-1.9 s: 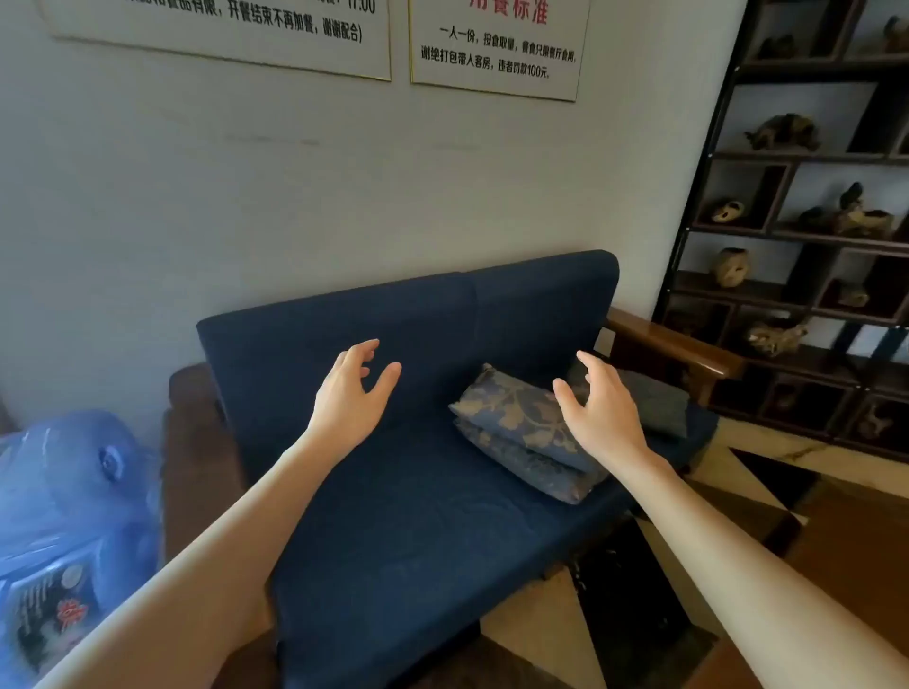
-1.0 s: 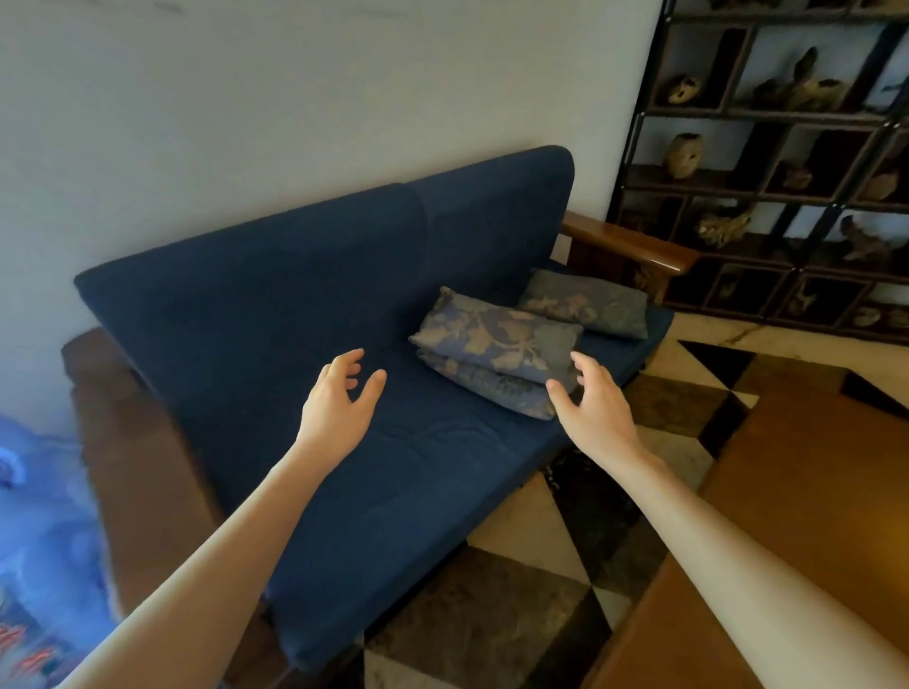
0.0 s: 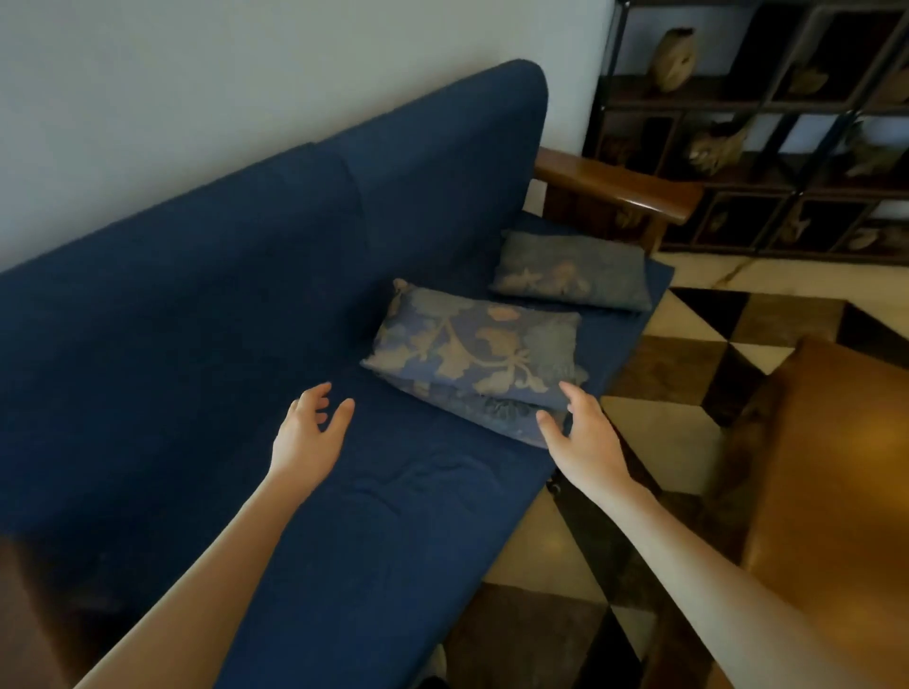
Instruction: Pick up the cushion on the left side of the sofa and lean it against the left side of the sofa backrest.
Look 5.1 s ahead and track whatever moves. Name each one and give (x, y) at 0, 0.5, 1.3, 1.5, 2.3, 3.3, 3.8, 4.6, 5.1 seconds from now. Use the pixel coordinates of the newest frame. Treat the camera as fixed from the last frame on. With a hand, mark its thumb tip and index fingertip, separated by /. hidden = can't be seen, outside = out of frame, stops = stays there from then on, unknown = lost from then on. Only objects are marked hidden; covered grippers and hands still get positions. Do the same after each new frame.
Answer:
blue floral cushion: (476, 345) (476, 345) (475, 345) (473, 349) (445, 353) (229, 440) (227, 452) (231, 465) (219, 461)
left hand: (348, 398)/(327, 381) (362, 330)/(349, 323) (407, 313)/(391, 320) (400, 310)/(380, 322) (355, 334)/(345, 349) (110, 527)/(98, 524) (116, 543)/(101, 538) (164, 539)/(132, 558) (283, 468)/(265, 479)
right hand: (540, 410)/(561, 377) (535, 355)/(558, 342) (555, 339)/(574, 344) (560, 340)/(573, 348) (527, 327)/(534, 323) (316, 382)/(316, 368) (310, 396)/(306, 377) (330, 396)/(328, 382) (400, 373)/(399, 366)

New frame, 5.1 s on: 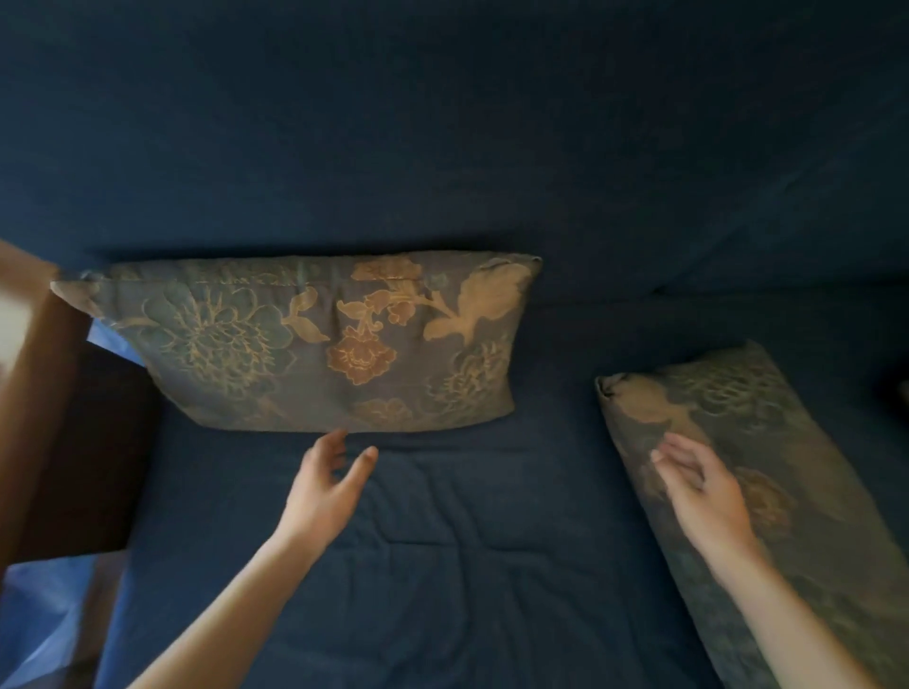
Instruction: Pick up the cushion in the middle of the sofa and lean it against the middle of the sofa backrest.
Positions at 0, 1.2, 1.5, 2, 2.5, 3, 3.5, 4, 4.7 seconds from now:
blue floral cushion: (774, 519) (797, 552) (796, 544) (791, 512) (781, 400) (748, 322) (687, 317) (683, 310) (660, 316)
left hand: (370, 451)/(346, 430) (726, 549)/(677, 543) (725, 546)/(686, 538) (740, 569)/(704, 562) (756, 480)/(731, 466) (723, 394)/(715, 377) (674, 369)/(663, 366) (678, 382)/(667, 373) (667, 397)/(616, 397)
right hand: (652, 455)/(658, 435) (857, 512)/(858, 504) (842, 499)/(836, 486) (826, 445)/(814, 413) (807, 354)/(794, 302) (790, 300)/(785, 247) (731, 301)/(725, 256) (717, 294)/(712, 247) (786, 397)/(807, 348)

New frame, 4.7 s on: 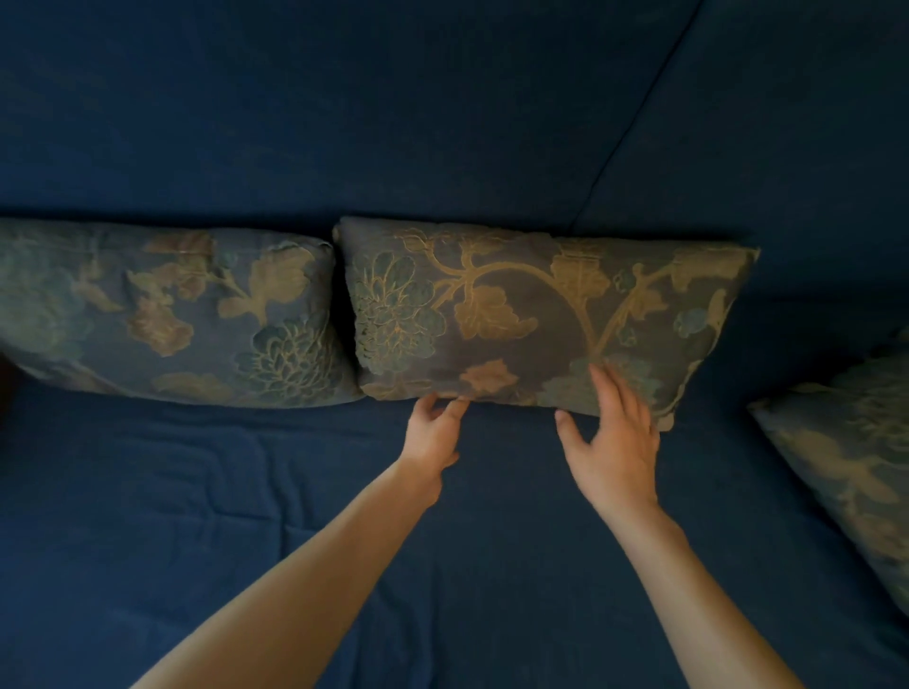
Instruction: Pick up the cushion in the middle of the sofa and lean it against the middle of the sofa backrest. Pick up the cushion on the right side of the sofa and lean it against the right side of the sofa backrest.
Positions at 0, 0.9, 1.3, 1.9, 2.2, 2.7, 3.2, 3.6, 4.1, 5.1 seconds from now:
blue floral cushion: (859, 462) (859, 462) (859, 462) (859, 462) (859, 462) (859, 462) outside outside outside (880, 329)
left hand: (462, 397)/(435, 392) (597, 547)/(556, 487) (859, 683)/(782, 606) outside outside outside/(895, 549) outside/(892, 556) outside/(905, 571) outside (890, 384)/(873, 374)
right hand: (560, 407)/(592, 360) (853, 672)/(859, 646) outside outside outside outside outside outside outside outside

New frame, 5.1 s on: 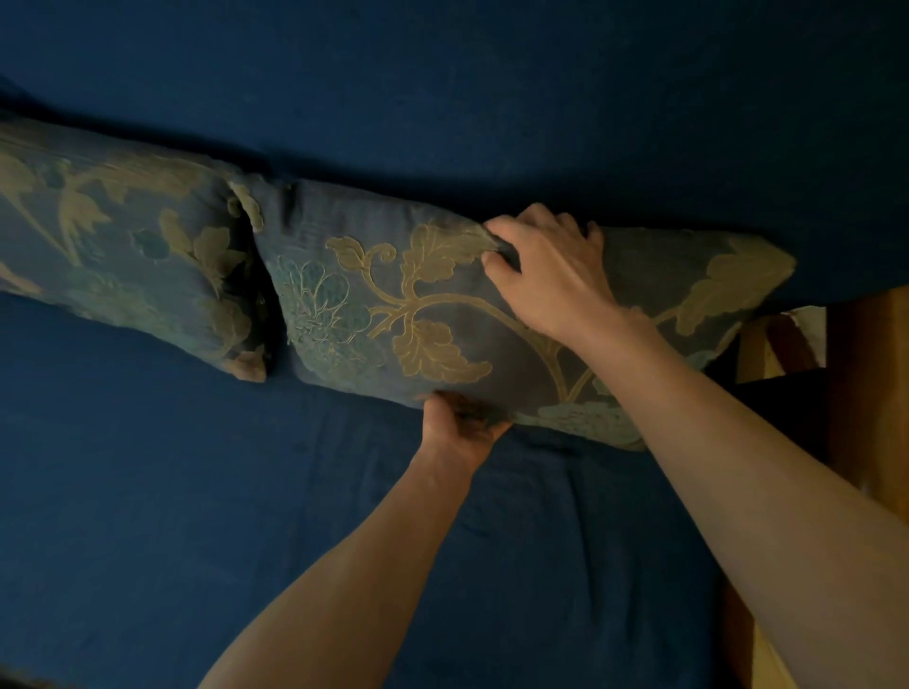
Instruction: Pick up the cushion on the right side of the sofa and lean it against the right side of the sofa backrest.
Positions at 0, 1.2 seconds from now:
blue floral cushion: (497, 315) (463, 311)
left hand: (464, 378)/(476, 366) (415, 395)/(432, 391)
right hand: (487, 247)/(486, 224) (451, 245)/(464, 204)

